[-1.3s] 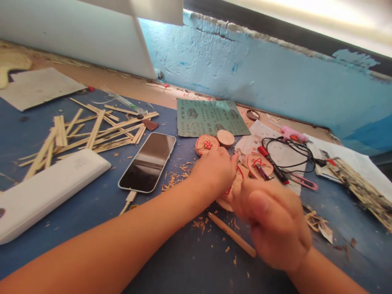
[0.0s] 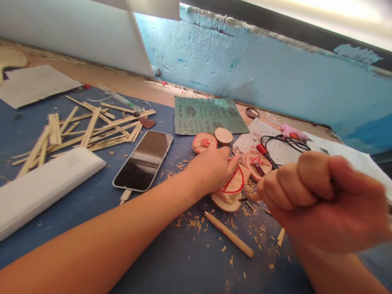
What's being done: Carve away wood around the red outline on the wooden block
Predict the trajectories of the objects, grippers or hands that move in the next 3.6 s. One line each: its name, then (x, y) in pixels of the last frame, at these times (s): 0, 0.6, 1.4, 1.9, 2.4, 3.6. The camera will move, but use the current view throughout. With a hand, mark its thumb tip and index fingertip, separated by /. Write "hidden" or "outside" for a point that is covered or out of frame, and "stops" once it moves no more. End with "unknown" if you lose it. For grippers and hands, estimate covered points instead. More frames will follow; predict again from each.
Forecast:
wooden block with red outline: (232, 182) (232, 183) (231, 186) (230, 189) (223, 189) (263, 166)
wooden-handled carving knife: (256, 197) (246, 199) hidden hidden hidden hidden
right hand: (330, 149)/(327, 194) (297, 176)/(300, 208) (254, 181)/(267, 206) (268, 159)/(279, 181) (252, 180)/(265, 203) (264, 148)/(260, 158)

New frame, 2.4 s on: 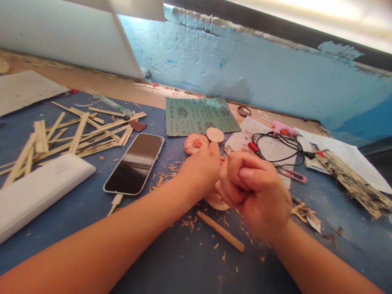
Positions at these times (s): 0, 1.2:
wooden block with red outline: (217, 188) (249, 165)
left hand: (224, 158)/(220, 158) (264, 171)/(240, 190)
right hand: (236, 179)/(248, 201) (253, 146)/(250, 156)

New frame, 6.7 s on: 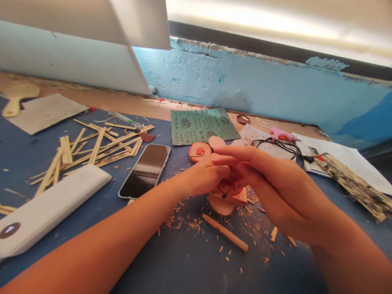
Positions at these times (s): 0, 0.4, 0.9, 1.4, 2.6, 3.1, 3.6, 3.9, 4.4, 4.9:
wooden block with red outline: (230, 188) (230, 186) (225, 179) (229, 183) (204, 159) (213, 171) stops
wooden-handled carving knife: hidden (244, 185) (250, 192) (247, 195) (237, 185) (246, 182) (246, 185) (245, 185) (243, 183) (242, 182)
left hand: (234, 176)/(240, 182) (230, 173)/(221, 172) (235, 164)/(229, 159) (236, 159)/(231, 169) (197, 122)/(190, 144) (222, 140)/(213, 156) (220, 177)/(220, 173) (216, 177)/(219, 173) (214, 177)/(214, 174) (217, 179)/(211, 170)
right hand: (243, 172)/(217, 152) (253, 163)/(236, 153) (240, 178)/(236, 171) (245, 190)/(248, 176) (242, 192)/(226, 192) (242, 180)/(234, 197) (241, 183)/(239, 202) (243, 183)/(245, 206) (241, 181)/(236, 199) (236, 181)/(240, 200)

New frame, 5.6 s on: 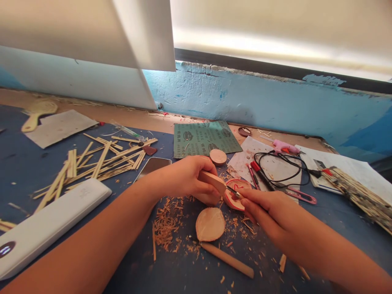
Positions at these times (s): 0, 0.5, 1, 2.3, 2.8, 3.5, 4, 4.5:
wooden block with red outline: (213, 184) (212, 182) (209, 182) (214, 211) (212, 217) stops
wooden-handled carving knife: (244, 200) (243, 199) (269, 184) (271, 188) hidden hidden hidden hidden
left hand: (217, 194)/(211, 186) (217, 193)/(214, 184) (225, 184)/(219, 174) (213, 245)/(223, 207) (209, 254)/(220, 203) (206, 255)/(208, 211) (212, 259)/(206, 219) (210, 256)/(209, 216)
right hand: (239, 202)/(237, 214) (235, 196)/(232, 207) (286, 187)/(258, 174) (260, 191)/(258, 211) (250, 198)/(262, 244) (237, 195)/(249, 235) (226, 199)/(238, 237) (227, 177)/(241, 208)

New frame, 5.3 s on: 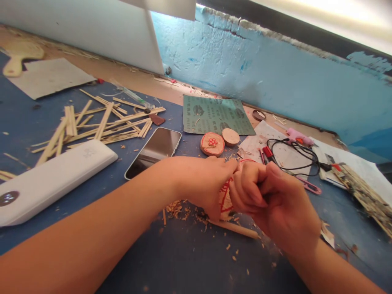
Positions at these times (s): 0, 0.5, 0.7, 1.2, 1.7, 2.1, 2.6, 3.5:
wooden block with red outline: (226, 192) (227, 190) (228, 190) (230, 190) (227, 193) (226, 192) (222, 200) (235, 192)
right hand: (278, 161)/(270, 210) (284, 191)/(294, 231) (293, 191)/(297, 232) (289, 201)/(286, 237) (275, 181)/(273, 219) (279, 174)/(277, 204) (263, 171)/(265, 208) (247, 195)/(246, 205)

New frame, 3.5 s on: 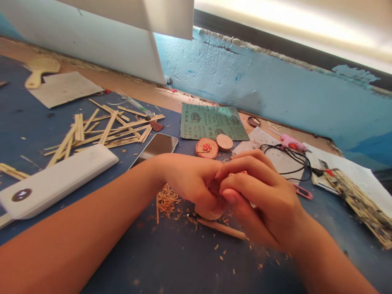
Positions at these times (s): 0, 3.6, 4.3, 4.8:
left hand: (218, 219)/(219, 214) (229, 167)/(223, 173) (227, 167)/(223, 172) (224, 164)/(220, 169)

